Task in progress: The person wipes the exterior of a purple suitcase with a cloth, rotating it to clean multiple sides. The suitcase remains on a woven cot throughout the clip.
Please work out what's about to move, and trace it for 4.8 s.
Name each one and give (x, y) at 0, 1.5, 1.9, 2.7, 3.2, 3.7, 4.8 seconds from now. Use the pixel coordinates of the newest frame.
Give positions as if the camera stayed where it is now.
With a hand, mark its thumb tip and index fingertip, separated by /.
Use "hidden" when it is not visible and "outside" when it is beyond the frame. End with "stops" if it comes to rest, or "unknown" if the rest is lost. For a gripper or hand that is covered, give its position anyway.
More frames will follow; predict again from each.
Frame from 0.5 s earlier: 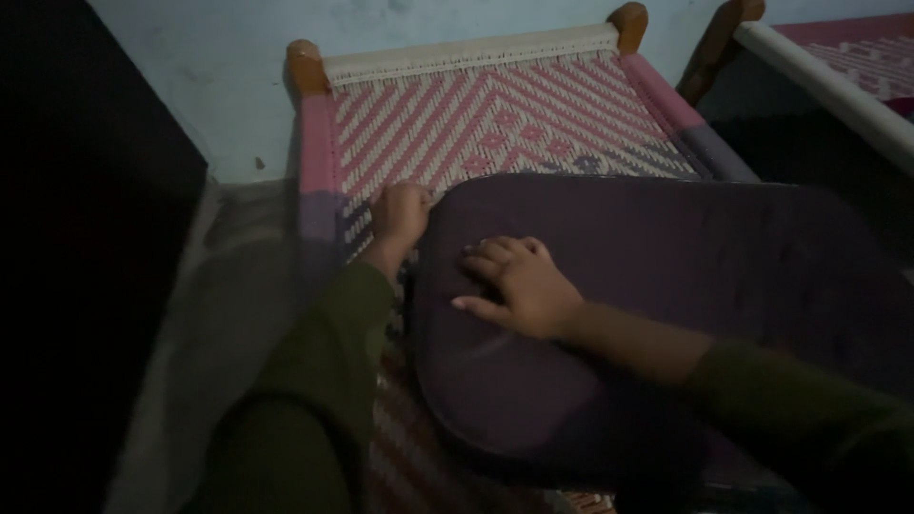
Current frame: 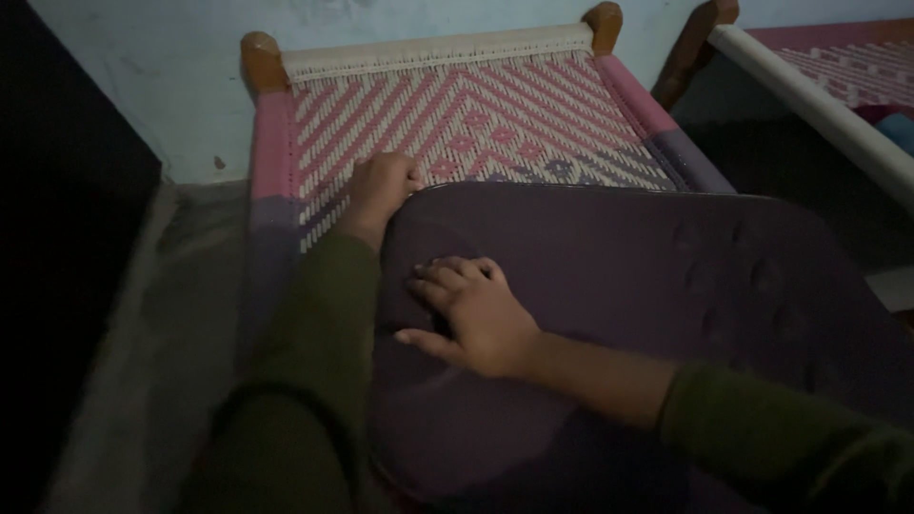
purple suitcase: (628, 357) (613, 371) (639, 486) (586, 323) (563, 300) (567, 298) (565, 349)
left hand: (418, 186)/(413, 179) (392, 229)/(386, 205) (386, 141)/(380, 154) (350, 175)/(329, 116) (381, 212)/(375, 152) (398, 283)/(400, 219) (356, 314)/(361, 272)
right hand: (407, 342)/(411, 282) (535, 501)/(467, 385) (531, 292)/(559, 212) (624, 72)/outside (637, 120)/(642, 34) (629, 109)/(635, 31) (709, 262)/(708, 215)

